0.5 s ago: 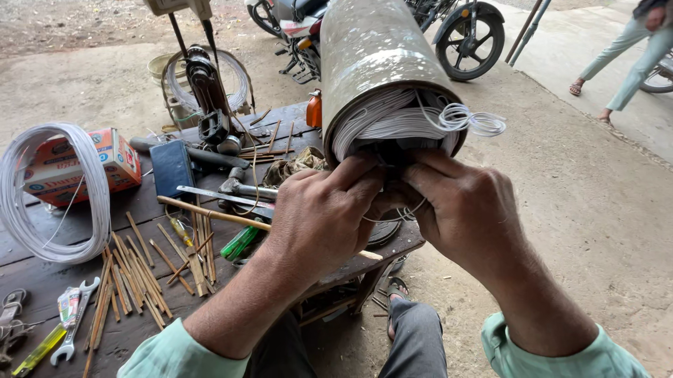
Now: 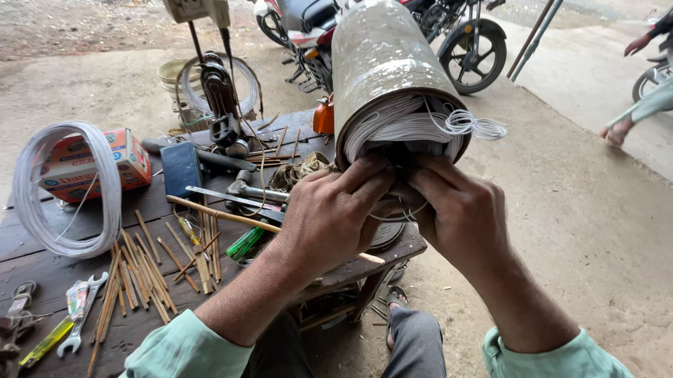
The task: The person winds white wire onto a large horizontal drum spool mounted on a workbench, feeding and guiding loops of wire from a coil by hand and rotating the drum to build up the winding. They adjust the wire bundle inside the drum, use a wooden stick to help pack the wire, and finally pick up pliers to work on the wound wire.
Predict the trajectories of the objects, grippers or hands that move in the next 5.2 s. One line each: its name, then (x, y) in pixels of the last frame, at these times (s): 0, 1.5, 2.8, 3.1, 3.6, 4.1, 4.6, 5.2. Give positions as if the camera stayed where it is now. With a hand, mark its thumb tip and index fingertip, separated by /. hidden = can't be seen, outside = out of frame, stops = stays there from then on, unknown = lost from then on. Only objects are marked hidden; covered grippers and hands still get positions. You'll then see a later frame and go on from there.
left hand: (382, 213)/(393, 173) (335, 191)/(296, 114) (347, 163)/(325, 110) (361, 200)/(375, 177) (359, 195)/(363, 180) (369, 185)/(371, 166) (385, 191)/(383, 160) (367, 183)/(376, 158)
right hand: (407, 194)/(409, 174) (477, 215)/(485, 192) (425, 212)/(437, 192) (407, 220)/(407, 197) (393, 212)/(416, 192) (406, 190)/(430, 200) (404, 185)/(421, 190) (415, 200)/(402, 169)

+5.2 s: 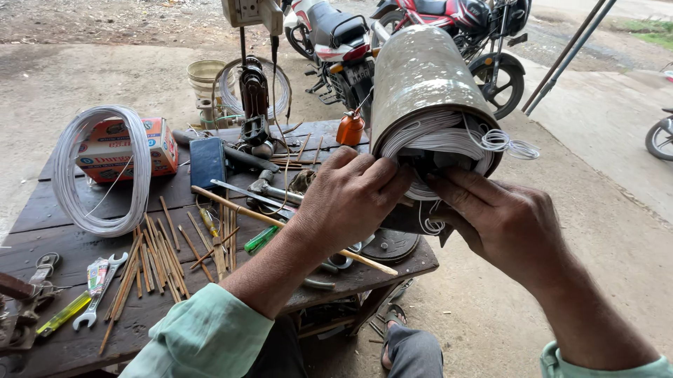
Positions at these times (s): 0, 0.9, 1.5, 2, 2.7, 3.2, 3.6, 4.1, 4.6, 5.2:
large grey metal drum with white wire winding: (431, 109) (431, 109) (431, 109) (436, 112) (449, 102) (441, 101) (436, 103) (435, 101) (434, 110) (440, 114)
dark metal pliers: (320, 278) (320, 278) (295, 278) (384, 318) (587, 189) (595, 188) (585, 186) (597, 193) (607, 217) (634, 350)
left hand: (396, 195)/(407, 173) (404, 215)/(415, 167) (346, 203)/(333, 165) (401, 185)/(383, 101) (483, 209)/(508, 109) (471, 181)/(530, 103) (487, 185)/(538, 102) (498, 173)/(542, 94) (513, 159)/(545, 100) (483, 198)/(526, 111)
right hand: (438, 217)/(431, 186) (416, 263)/(423, 259) (295, 290)/(306, 273) (391, 335)/(388, 334) (591, 204)/(625, 192) (611, 200)/(646, 190) (595, 203)/(621, 204) (597, 211)/(621, 206) (596, 251)/(621, 237) (590, 334)/(603, 319)

